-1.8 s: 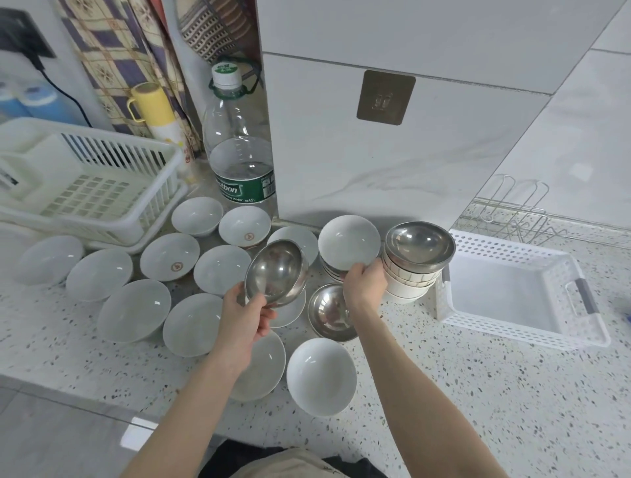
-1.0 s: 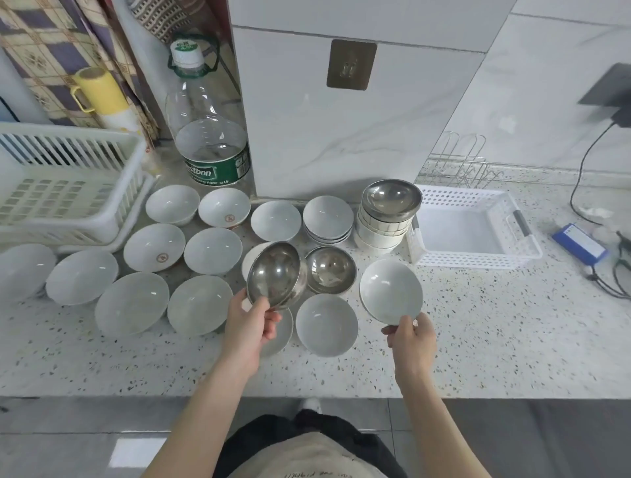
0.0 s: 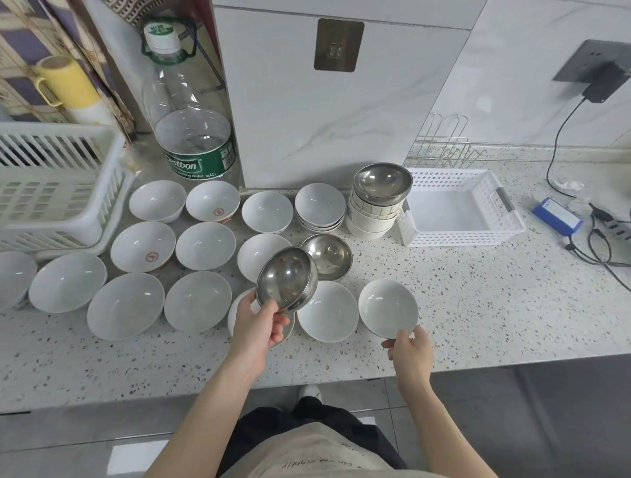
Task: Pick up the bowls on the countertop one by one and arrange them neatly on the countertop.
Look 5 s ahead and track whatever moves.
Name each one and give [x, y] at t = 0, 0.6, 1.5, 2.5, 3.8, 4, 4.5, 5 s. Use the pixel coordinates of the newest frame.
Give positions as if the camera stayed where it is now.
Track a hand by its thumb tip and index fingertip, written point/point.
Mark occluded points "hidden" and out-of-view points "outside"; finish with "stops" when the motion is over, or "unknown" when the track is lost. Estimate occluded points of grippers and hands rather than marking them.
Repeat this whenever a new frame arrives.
stainless steel bowl: [287, 279] [306, 279] [384, 250] [384, 257] [379, 259] stops
left hand: [277, 305]/[274, 289] [293, 304]/[292, 287] [371, 259]/[358, 239] [375, 268]/[353, 244] [358, 307]/[353, 314] [353, 310]/[350, 311] [349, 303]/[346, 309] [342, 279]/[342, 285]
right hand: [402, 334]/[397, 324] [407, 329]/[415, 319] [408, 259]/[400, 251] [406, 265]/[400, 257] [413, 315]/[403, 314] [411, 311]/[402, 313] [412, 295]/[403, 292] [408, 274]/[399, 269]

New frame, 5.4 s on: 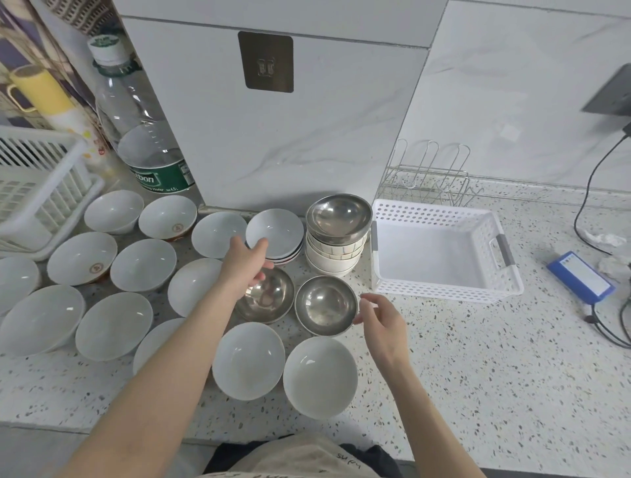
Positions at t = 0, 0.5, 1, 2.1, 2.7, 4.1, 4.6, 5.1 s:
white ceramic bowl: [275, 233] [274, 233] [274, 230] [212, 245] [199, 253] [313, 305] [323, 311] [324, 314]
small white bowl: hidden hidden hidden [276, 237] [274, 239] [445, 336] [404, 321] [389, 317]
left hand: [262, 242]/[245, 241] [256, 252]/[258, 234] [251, 253]/[253, 223] [206, 278]/[199, 250] [195, 286]/[189, 259] [300, 337]/[301, 311] [315, 344]/[309, 310] [315, 345]/[310, 315]
right hand: [363, 300]/[357, 296] [349, 300]/[345, 296] [344, 305]/[339, 301] [288, 263]/[279, 260] [289, 253]/[286, 254] [454, 376]/[443, 377] [424, 354]/[411, 350] [410, 346]/[396, 338]

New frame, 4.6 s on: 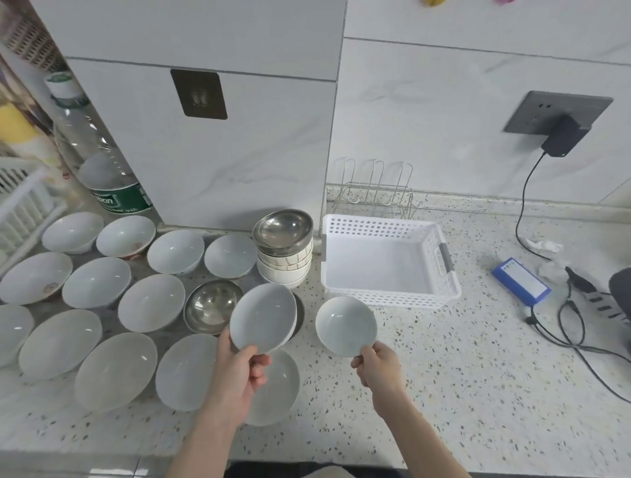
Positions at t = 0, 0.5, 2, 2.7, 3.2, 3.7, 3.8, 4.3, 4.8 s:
white ceramic bowl: [263, 318] [262, 320] [344, 393] [337, 391] [334, 388] [335, 390] stops
left hand: [257, 351]/[252, 318] [256, 352]/[250, 322] [326, 404]/[310, 357] [322, 422]/[290, 365] [315, 416]/[286, 362] [316, 401]/[285, 355] [308, 380]/[279, 343] [275, 241]/[259, 234] [262, 247]/[258, 226]
right hand: [366, 358]/[354, 355] [356, 351]/[343, 345] [373, 403]/[361, 388] [367, 401]/[357, 384] [363, 396]/[353, 381] [368, 376]/[367, 368] [377, 361]/[375, 354] [357, 286]/[351, 280] [361, 284]/[354, 280]

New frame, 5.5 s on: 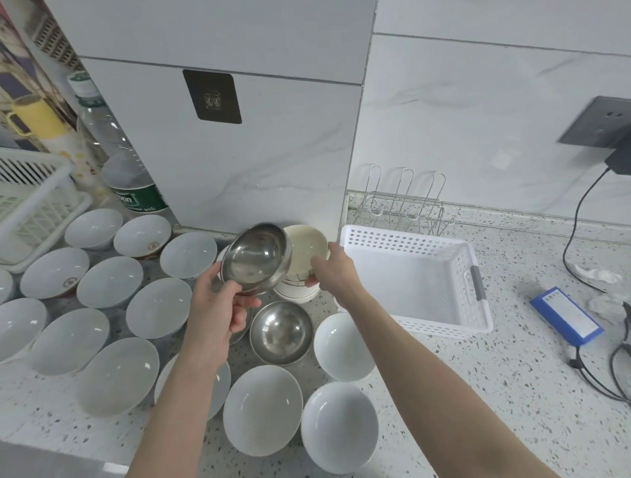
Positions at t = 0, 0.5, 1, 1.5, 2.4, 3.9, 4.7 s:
stainless steel bowl: [256, 258] [242, 287] [299, 326] [309, 358] [363, 390] [420, 443] [416, 442]
cream patterned bowl: [304, 249] [334, 231] [427, 356] [415, 361] [416, 355] stops
left hand: [243, 285]/[235, 262] [231, 312]/[222, 288] [280, 354]/[279, 324] [292, 381]/[282, 351] [329, 406]/[328, 361] [395, 458]/[382, 397] [289, 271]/[267, 258]
right hand: [318, 260]/[318, 252] [357, 259]/[352, 236] [445, 391]/[446, 356] [432, 395]/[433, 366] [448, 400]/[438, 392] [451, 451]/[453, 433] [356, 284]/[353, 274]

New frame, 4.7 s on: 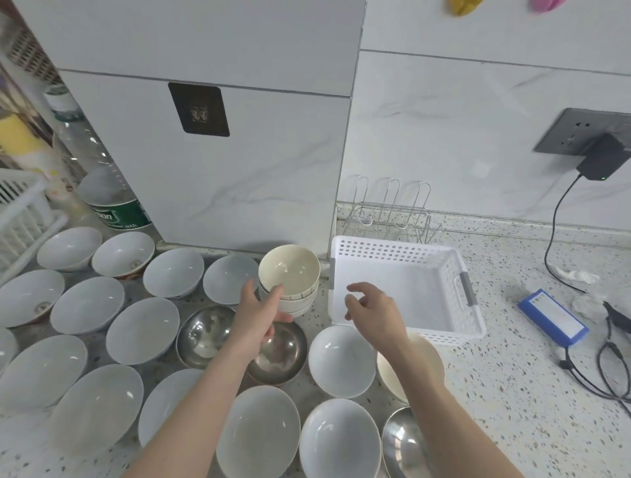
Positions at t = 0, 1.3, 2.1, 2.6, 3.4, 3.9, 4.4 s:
cream patterned bowl: [289, 272] [251, 281] [172, 339] [231, 354] [360, 382] [383, 403] [482, 451]
small ivory bowl: [295, 304] [295, 304] [289, 282] [388, 374] [497, 389] [483, 379] [482, 378]
left hand: [281, 285]/[257, 273] [239, 310]/[241, 285] [157, 372]/[165, 341] [209, 383]/[223, 354] [350, 421]/[346, 382] [369, 435]/[361, 393] [443, 470]/[450, 419]
right hand: [350, 296]/[346, 285] [313, 291]/[324, 282] [305, 315]/[306, 286] [381, 420]/[398, 390] [513, 433]/[517, 395] [495, 417]/[502, 381] [548, 445]/[515, 441]

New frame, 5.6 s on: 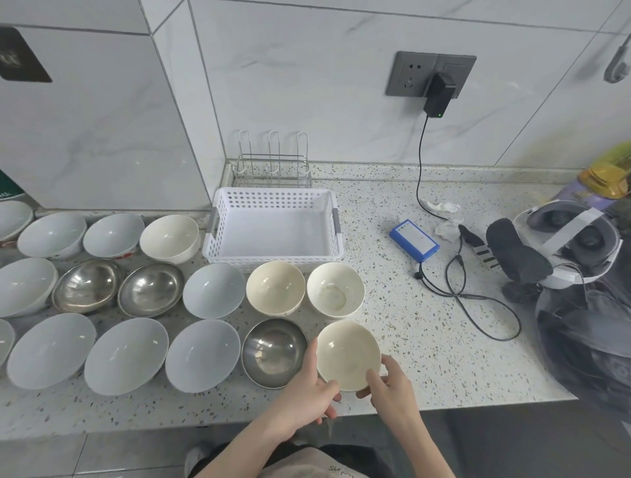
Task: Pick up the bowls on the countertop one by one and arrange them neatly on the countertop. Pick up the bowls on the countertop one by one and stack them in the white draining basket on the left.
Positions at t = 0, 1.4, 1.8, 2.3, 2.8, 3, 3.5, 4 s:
left hand: [338, 382]/[321, 330] [261, 330]/[269, 329] [99, 362]/[108, 366] outside outside outside outside outside
right hand: [369, 374]/[367, 358] [353, 315]/[350, 305] [203, 342]/[195, 337] outside outside outside outside outside

